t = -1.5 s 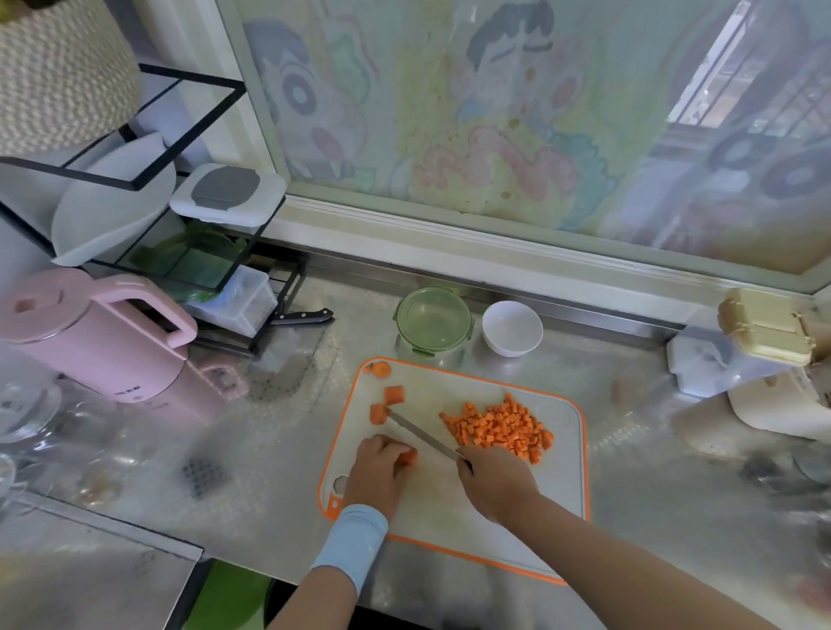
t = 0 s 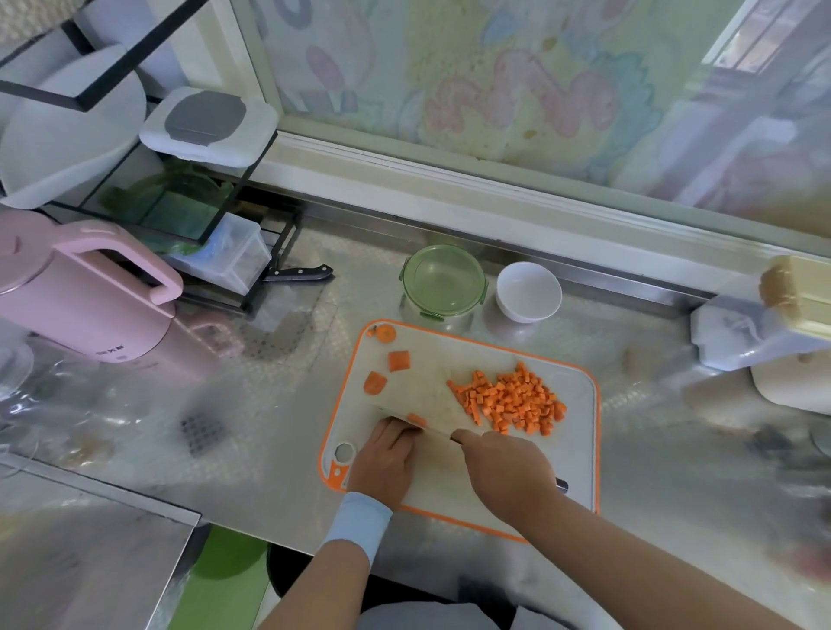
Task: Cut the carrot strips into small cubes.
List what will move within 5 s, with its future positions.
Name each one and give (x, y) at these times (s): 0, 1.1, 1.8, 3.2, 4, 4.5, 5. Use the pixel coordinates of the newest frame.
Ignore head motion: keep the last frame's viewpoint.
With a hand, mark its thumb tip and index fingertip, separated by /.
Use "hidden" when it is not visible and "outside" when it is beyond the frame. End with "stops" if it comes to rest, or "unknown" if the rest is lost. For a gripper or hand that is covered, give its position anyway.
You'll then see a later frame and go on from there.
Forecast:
steel cleaver with black handle: (428, 430) (425, 428) (428, 435) (430, 442) (421, 428) (453, 401) (433, 426)
left hand: (408, 438)/(415, 433) (411, 439)/(418, 433) (409, 438)/(414, 432) (409, 446)/(414, 437) (401, 445)/(413, 439) (410, 432)/(420, 404) (419, 440)/(416, 427)
right hand: (487, 449)/(458, 429) (466, 443)/(460, 446) (479, 459)/(470, 460) (474, 464)/(465, 467) (458, 443)/(467, 462) (486, 429)/(489, 450) (472, 450)/(473, 472)

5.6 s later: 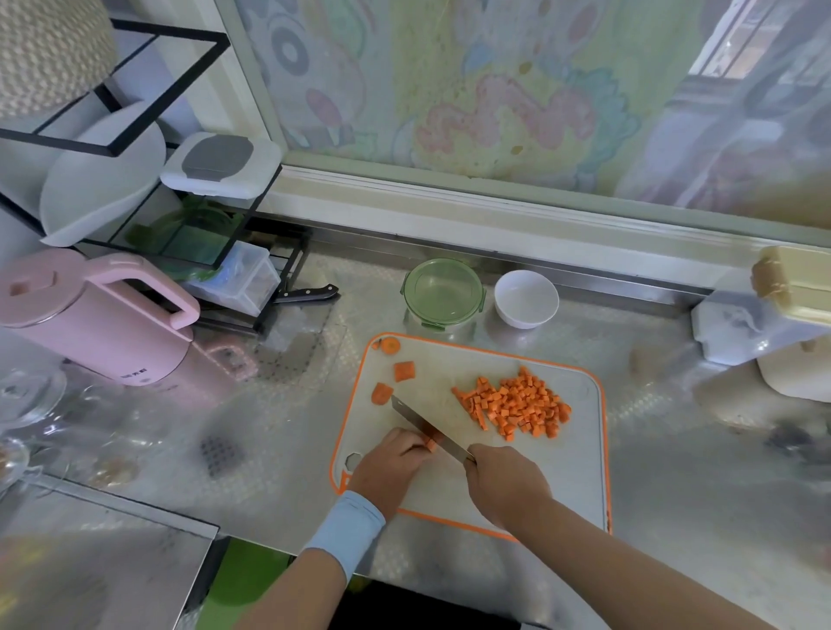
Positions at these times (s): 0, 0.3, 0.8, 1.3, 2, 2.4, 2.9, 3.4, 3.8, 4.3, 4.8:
steel cleaver with black handle: (434, 433) (431, 435) (435, 446) (427, 434) (439, 454) (426, 440) (428, 447) (429, 447) (425, 440) (425, 442) (428, 453)
right hand: (473, 455)/(475, 475) (469, 456)/(473, 470) (495, 483)/(482, 482) (474, 468)/(468, 471) (490, 485)/(484, 489) (470, 473)/(464, 475) (471, 469)/(476, 484) (476, 479)/(471, 483) (473, 474)/(465, 476) (473, 474)/(465, 478) (476, 481)/(475, 491)

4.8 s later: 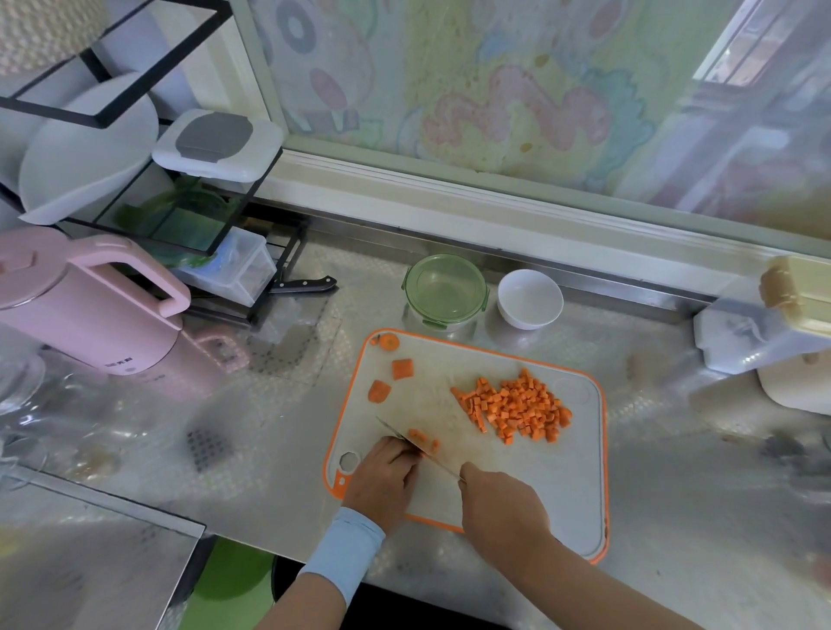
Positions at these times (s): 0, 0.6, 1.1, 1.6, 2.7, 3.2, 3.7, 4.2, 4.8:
steel cleaver with black handle: (426, 455) (419, 445) (422, 451) (423, 443) (484, 403) (478, 396) (447, 408) (441, 428) (444, 437)
square carrot slab: (403, 368) (403, 368) (403, 368) (403, 368) (403, 368) (416, 390) (422, 423) (437, 434) (438, 433)
left hand: (415, 459)/(421, 458) (415, 457)/(418, 459) (414, 458)/(417, 457) (411, 459)/(417, 459) (391, 405)/(406, 390) (403, 399)/(416, 399) (420, 428)/(424, 415) (422, 439)/(431, 434) (427, 447)/(438, 442)
right hand: (475, 485)/(473, 495) (460, 469)/(460, 479) (466, 479)/(466, 490) (463, 468)/(464, 485) (517, 438)/(512, 455) (511, 430)/(503, 442) (485, 437)/(481, 454) (491, 453)/(474, 447) (493, 453)/(476, 443)

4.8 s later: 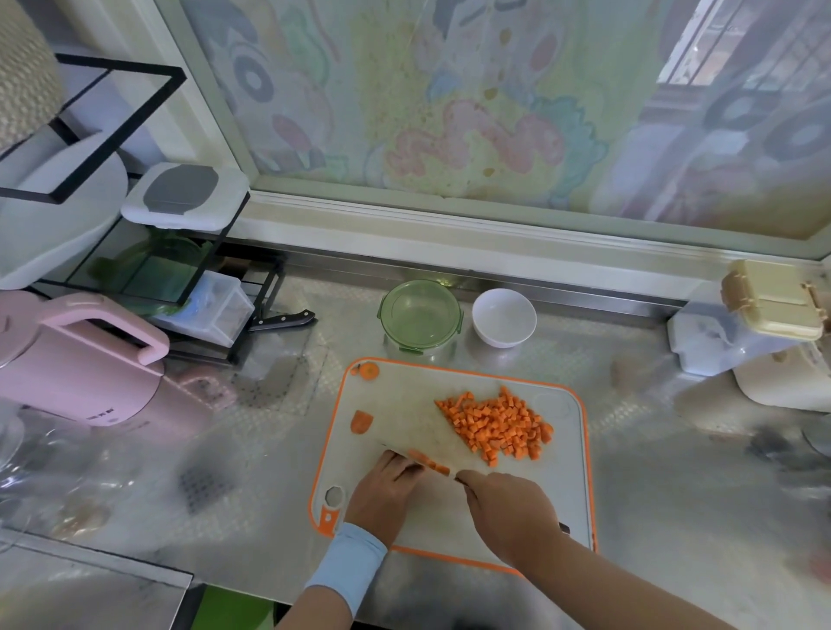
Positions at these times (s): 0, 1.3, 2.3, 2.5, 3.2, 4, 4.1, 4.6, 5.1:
steel cleaver with black handle: (426, 465) (429, 469) (435, 461) (435, 463) (447, 448) (427, 444) (424, 459) (434, 476) (433, 474)
left hand: (411, 476)/(421, 469) (408, 476)/(420, 472) (423, 457)/(430, 436) (425, 453)/(433, 433) (448, 452)/(455, 425) (401, 470)/(402, 470) (405, 476)/(408, 471) (407, 479)/(418, 471) (410, 474)/(416, 473)
right hand: (473, 478)/(459, 469) (480, 484)/(468, 479) (479, 476)/(470, 480) (484, 477)/(469, 476) (492, 459)/(474, 452) (473, 464)/(471, 474) (468, 476)/(464, 481) (485, 502)/(472, 497) (487, 505)/(475, 499)

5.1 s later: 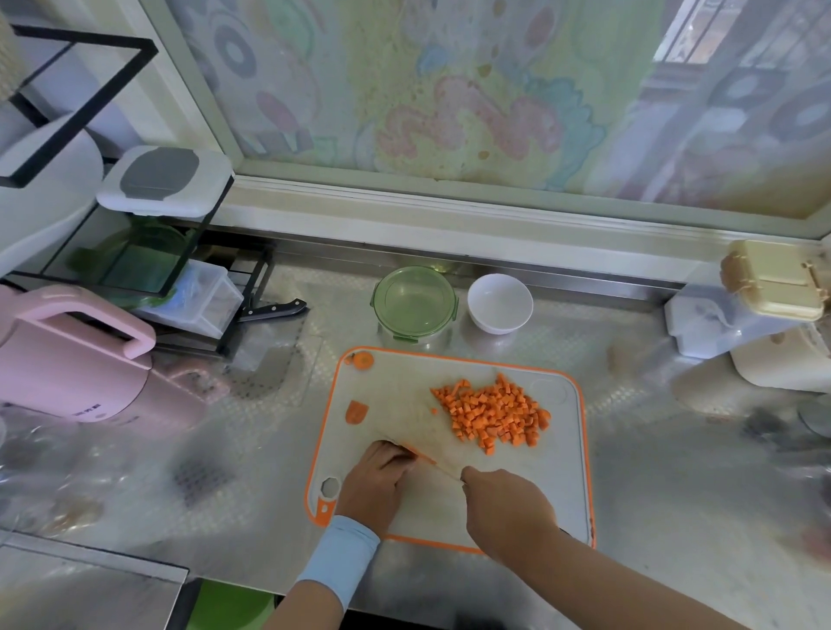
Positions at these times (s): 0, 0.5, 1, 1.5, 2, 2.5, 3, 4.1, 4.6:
square carrot slab: (413, 452) (409, 450) (414, 456) (413, 456) (412, 454) (410, 464) (412, 456) (417, 439) (401, 426)
left hand: (407, 463)/(413, 462) (406, 463)/(411, 459) (399, 470)/(410, 461) (402, 468)/(408, 464) (403, 469)/(410, 465) (412, 463)/(413, 463) (406, 465)/(406, 468) (412, 444)/(416, 436) (398, 429)/(401, 426)
right hand: (485, 493)/(472, 486) (469, 485)/(462, 486) (480, 499)/(473, 499) (478, 498)/(472, 501) (461, 479)/(464, 491) (464, 476)/(469, 497) (467, 464)/(476, 479) (496, 490)/(465, 440) (496, 485)/(460, 441)

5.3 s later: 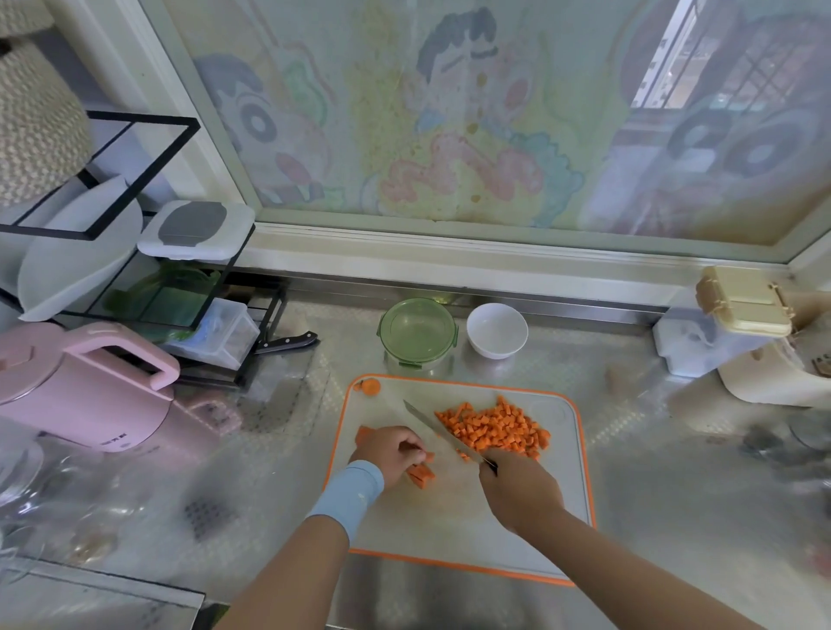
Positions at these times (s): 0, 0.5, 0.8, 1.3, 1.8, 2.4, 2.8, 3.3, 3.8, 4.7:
steel cleaver with black handle: (448, 435) (447, 439) (444, 439) (441, 457) (433, 463) (432, 462) (430, 467) (429, 477) (424, 473) (438, 487)
square carrot slab: (421, 472) (424, 471) (422, 473) (427, 479) (434, 478) (436, 483) (435, 479) stops
left hand: (419, 455)/(423, 454) (428, 449)/(430, 447) (419, 477)/(432, 458) (435, 491)/(421, 458) (422, 486)/(429, 484) (433, 502)/(435, 489) (437, 490)/(438, 491) stops
right hand: (489, 461)/(484, 482) (486, 465)/(480, 485) (482, 465)/(479, 487) (481, 479)/(472, 494) (474, 481)/(471, 502) (474, 480)/(473, 500) (471, 486)/(462, 489) (484, 498)/(470, 489) (479, 501)/(466, 494) (489, 510)/(477, 504)

